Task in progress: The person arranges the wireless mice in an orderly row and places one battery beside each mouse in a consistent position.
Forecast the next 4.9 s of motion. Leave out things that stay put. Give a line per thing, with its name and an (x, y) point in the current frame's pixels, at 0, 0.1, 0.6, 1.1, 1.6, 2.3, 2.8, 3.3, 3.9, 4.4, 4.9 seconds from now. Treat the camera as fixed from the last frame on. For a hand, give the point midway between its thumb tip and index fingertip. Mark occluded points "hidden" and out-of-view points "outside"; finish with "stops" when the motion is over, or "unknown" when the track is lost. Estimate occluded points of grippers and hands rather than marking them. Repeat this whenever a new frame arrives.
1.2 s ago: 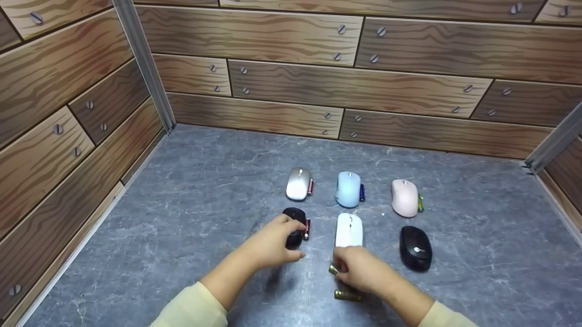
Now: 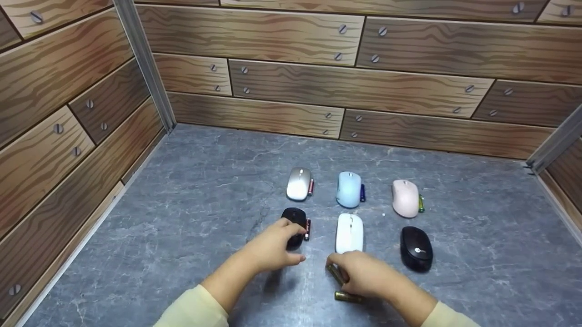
gold and black battery: (337, 273) (338, 274) (349, 251) (371, 237) (368, 238) stops
gold and black battery: (347, 297) (347, 297) (347, 297) (347, 297) (347, 297) (347, 297) (347, 297) (344, 294) (346, 284) (347, 286) (350, 280)
left hand: (314, 247) (314, 246) (322, 238) (338, 227) (343, 230) (340, 230) (340, 235) (337, 247) stops
right hand: (342, 279) (343, 280) (355, 257) (374, 241) (373, 245) (369, 239) (369, 248) (357, 289) (353, 285) (353, 292) (359, 283)

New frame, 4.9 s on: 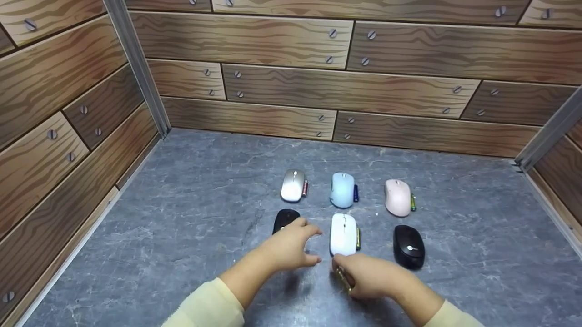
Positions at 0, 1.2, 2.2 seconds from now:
gold and black battery: (345, 279) (426, 236) hidden
left hand: (330, 248) (366, 231) unknown
right hand: (353, 281) (426, 240) unknown

